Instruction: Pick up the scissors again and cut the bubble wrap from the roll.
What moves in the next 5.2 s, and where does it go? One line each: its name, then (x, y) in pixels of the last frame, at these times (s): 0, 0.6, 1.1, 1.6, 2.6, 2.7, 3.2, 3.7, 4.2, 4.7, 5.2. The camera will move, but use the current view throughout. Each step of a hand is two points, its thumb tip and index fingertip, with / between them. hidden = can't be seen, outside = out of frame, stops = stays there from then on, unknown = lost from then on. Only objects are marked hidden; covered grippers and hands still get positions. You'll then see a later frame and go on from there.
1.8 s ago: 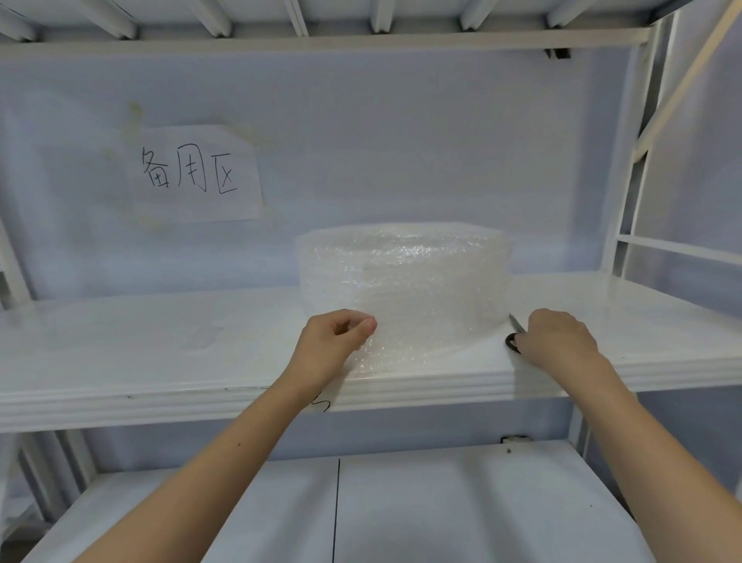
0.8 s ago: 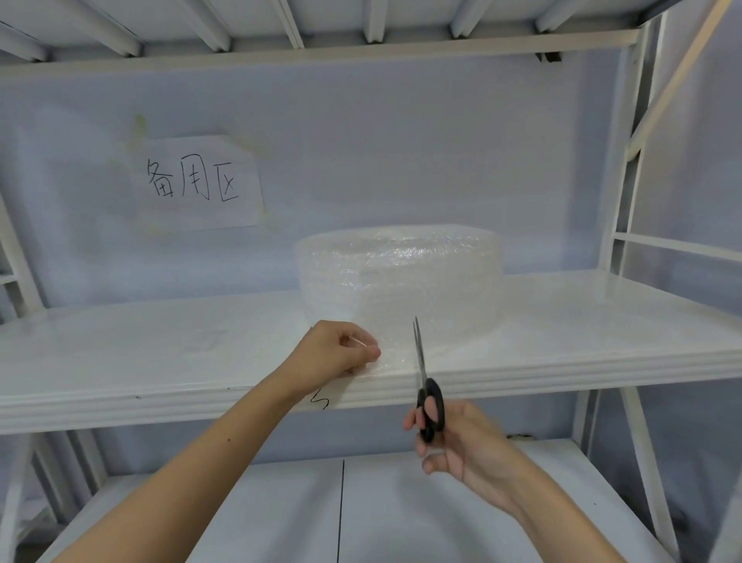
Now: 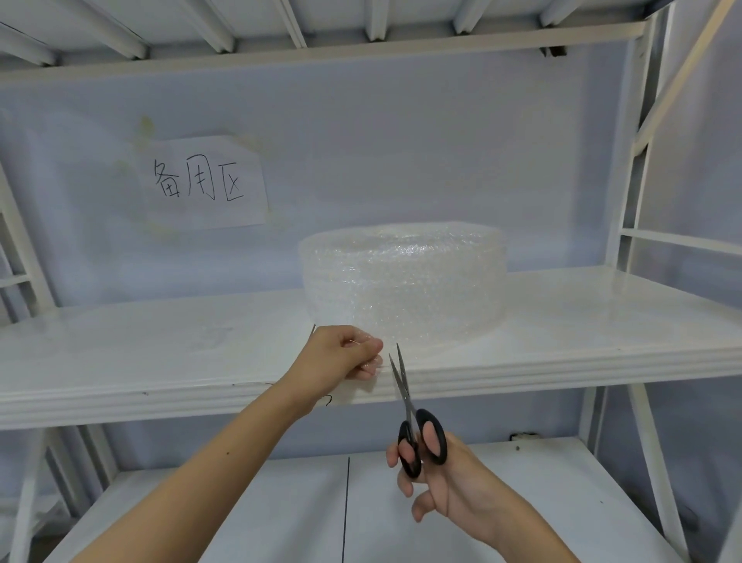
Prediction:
black-handled scissors: (412, 412) (402, 391) (403, 387) (402, 391) (401, 398) (399, 398) (400, 396) (402, 386) (407, 389) (408, 381) (404, 388)
right hand: (416, 429)/(407, 464) (411, 406)/(403, 441) (399, 414)/(408, 435) (398, 418)/(410, 435) (409, 410)/(407, 445) (403, 411)/(406, 448) (397, 405)/(407, 444) (406, 395)/(408, 433) (408, 395)/(420, 432) (409, 387)/(422, 423) (392, 420)/(404, 433)

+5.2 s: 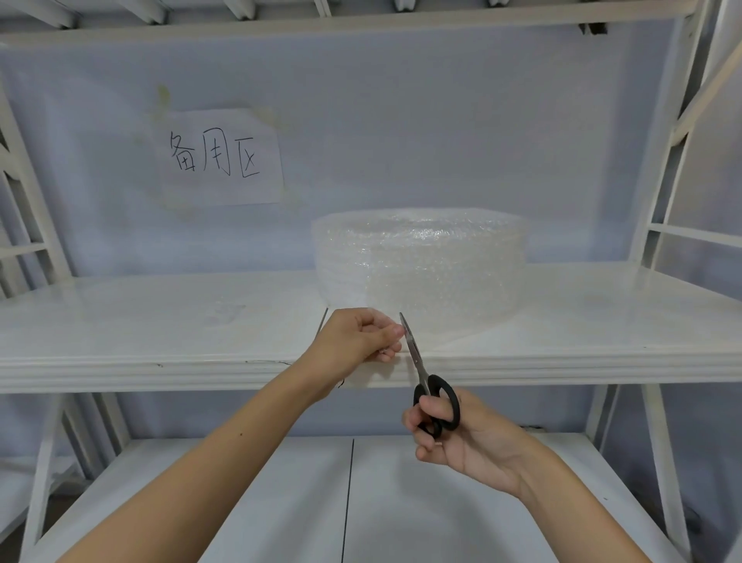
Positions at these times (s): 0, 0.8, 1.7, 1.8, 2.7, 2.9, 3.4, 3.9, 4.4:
black-handled scissors: (422, 375) (420, 365) (412, 358) (413, 358) (418, 352) (422, 356) (421, 375) stops
right hand: (409, 406)/(420, 420) (399, 373)/(425, 413) (403, 352)/(409, 395) (401, 352)/(411, 394) (408, 346)/(429, 393) (413, 358)/(440, 397) (413, 377)/(435, 426) stops

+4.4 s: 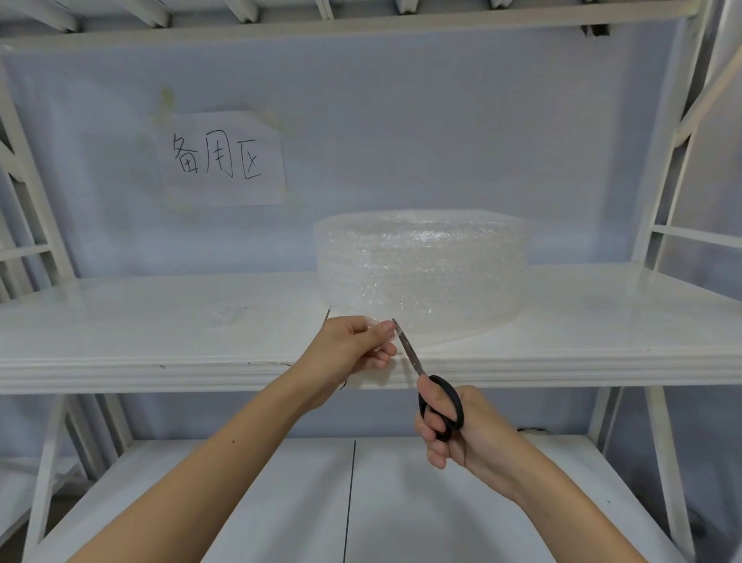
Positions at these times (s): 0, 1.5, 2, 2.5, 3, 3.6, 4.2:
right hand: (411, 381)/(440, 428) (419, 383)/(440, 438) (421, 377)/(442, 432) (424, 379)/(445, 438) (416, 359)/(436, 417) (405, 369)/(430, 419) (415, 365)/(436, 428)

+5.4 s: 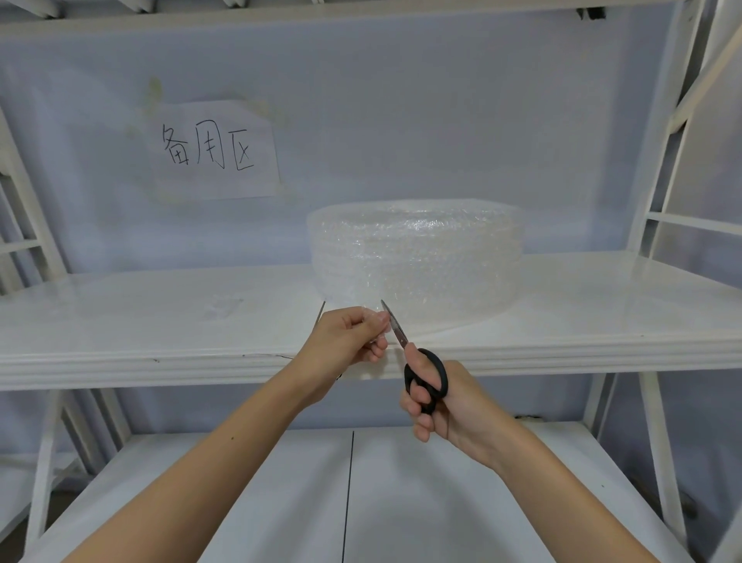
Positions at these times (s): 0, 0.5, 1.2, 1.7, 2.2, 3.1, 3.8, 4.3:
right hand: (399, 347)/(420, 392) (395, 348)/(420, 392) (389, 345)/(412, 390) (404, 333)/(420, 397) (406, 332)/(418, 369) (404, 334)/(420, 367) (405, 338)/(403, 385) (408, 335)/(420, 396)

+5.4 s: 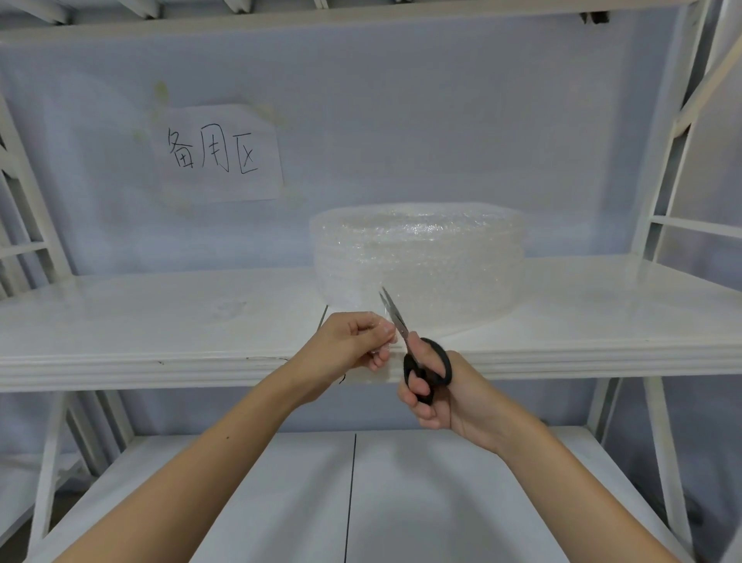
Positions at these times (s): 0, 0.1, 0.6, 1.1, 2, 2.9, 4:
black-handled scissors: (407, 341) (406, 341) (407, 344) (401, 334) (402, 336) (411, 327) (408, 320)
left hand: (392, 327)/(394, 345) (395, 332)/(391, 351) (393, 334)/(395, 353) (392, 336)/(390, 356) (383, 300)/(387, 325) (387, 307)/(387, 334) (382, 274)/(387, 315)
right hand: (401, 333)/(423, 386) (403, 324)/(417, 387) (402, 342)/(418, 396) (394, 332)/(409, 381) (390, 337)/(417, 383) (403, 321)/(428, 373) (397, 322)/(426, 365)

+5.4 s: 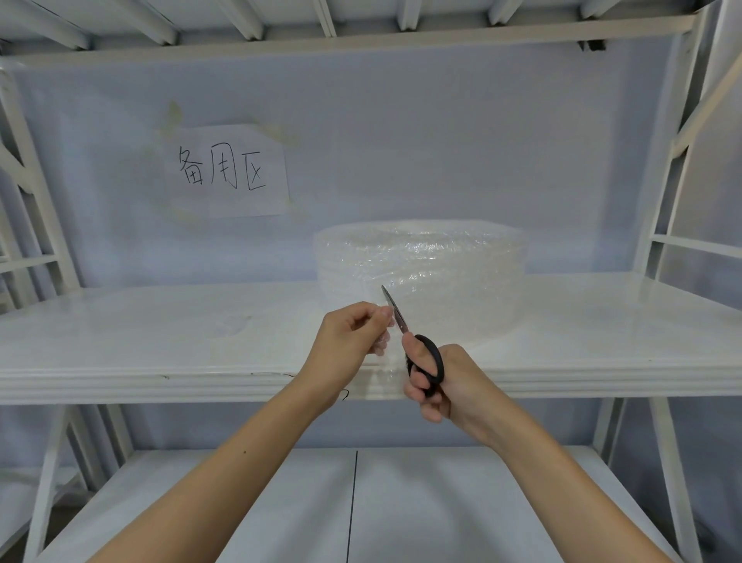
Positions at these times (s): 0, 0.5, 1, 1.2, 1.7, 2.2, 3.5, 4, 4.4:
black-handled scissors: (407, 334) (409, 323) (413, 327) (413, 328) (410, 329) (407, 317) (403, 310) (394, 325) (389, 329)
strip of clear bubble wrap: (386, 348) (388, 353) (387, 355) (385, 350) (388, 351) (388, 350) (382, 366) (377, 380) (361, 353)
left hand: (387, 308)/(393, 329) (391, 315)/(396, 334) (383, 293)/(393, 331) (387, 284)/(386, 309) (391, 305)/(394, 321) (386, 300)/(390, 314) (381, 316)/(385, 332) (379, 326)/(381, 342) (369, 316)/(372, 334)
right hand: (395, 335)/(422, 381) (399, 322)/(421, 369) (401, 329)/(435, 376) (401, 329)/(435, 377) (402, 323)/(423, 377) (395, 318)/(424, 359) (391, 310)/(420, 355) (376, 328)/(406, 376) (370, 327)/(382, 388)

